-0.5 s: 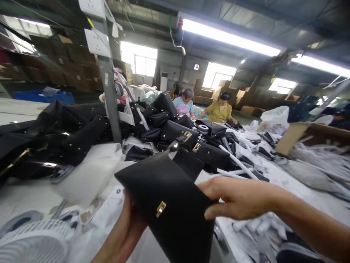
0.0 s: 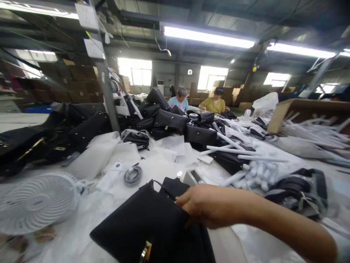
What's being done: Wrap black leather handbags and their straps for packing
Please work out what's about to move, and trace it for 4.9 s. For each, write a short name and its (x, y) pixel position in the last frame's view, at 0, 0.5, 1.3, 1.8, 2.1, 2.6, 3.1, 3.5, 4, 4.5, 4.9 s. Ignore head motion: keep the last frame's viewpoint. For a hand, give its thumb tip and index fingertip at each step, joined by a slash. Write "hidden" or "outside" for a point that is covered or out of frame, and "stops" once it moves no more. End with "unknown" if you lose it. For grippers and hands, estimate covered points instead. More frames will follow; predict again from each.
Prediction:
black leather handbag with gold clasp: (153, 228) (169, 253) outside outside outside outside outside outside outside (179, 259) outside
right hand: (194, 215)/(180, 232) (201, 246)/(194, 256) (214, 256)/(203, 246) outside outside (176, 252)/(169, 240) outside (176, 235)/(166, 225) (146, 208)/(145, 199) (150, 202)/(147, 199) (155, 209)/(151, 205)

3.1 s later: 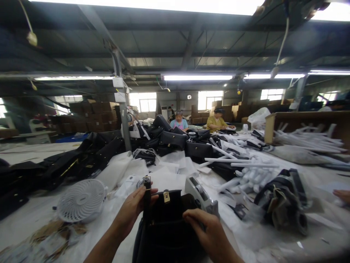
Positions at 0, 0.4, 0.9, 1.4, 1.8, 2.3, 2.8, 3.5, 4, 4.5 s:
black leather handbag with gold clasp: (168, 230) (170, 230) (174, 219) (175, 218) (170, 228) (166, 233) (168, 234) (166, 226) (169, 218) (168, 220)
left hand: (146, 188)/(151, 185) (150, 188)/(153, 183) (155, 196)/(158, 189) (154, 196)/(157, 188) (155, 193)/(158, 186) (149, 186)/(150, 184) (130, 202)/(131, 194) (139, 239)/(137, 229) unknown
right hand: (187, 217)/(182, 218) (170, 192)/(165, 187) (155, 184)/(154, 180) (157, 184)/(155, 183) (160, 185)/(158, 186) (150, 195)/(150, 188) (141, 210)/(137, 211) (139, 223)/(141, 236) (148, 219)/(142, 225) (146, 227)/(143, 228)

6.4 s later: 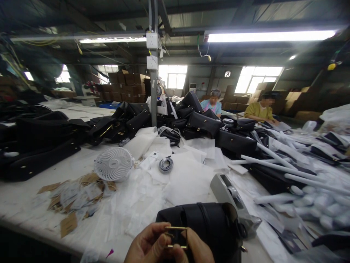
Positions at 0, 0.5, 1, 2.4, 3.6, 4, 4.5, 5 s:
black leather handbag with gold clasp: hidden hidden (205, 235) (208, 228) (204, 236) (206, 237) stops

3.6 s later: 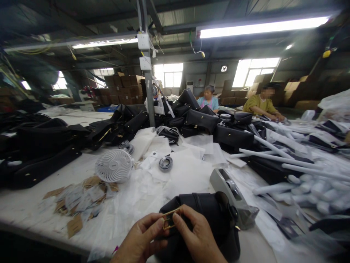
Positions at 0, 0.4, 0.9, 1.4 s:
left hand: (165, 219)/(167, 219) (168, 230)/(166, 229) (168, 230)/(164, 232) (165, 223)/(165, 209)
right hand: (173, 215)/(171, 224) (173, 217)/(169, 226) (178, 229)/(172, 211) (174, 223)/(165, 213)

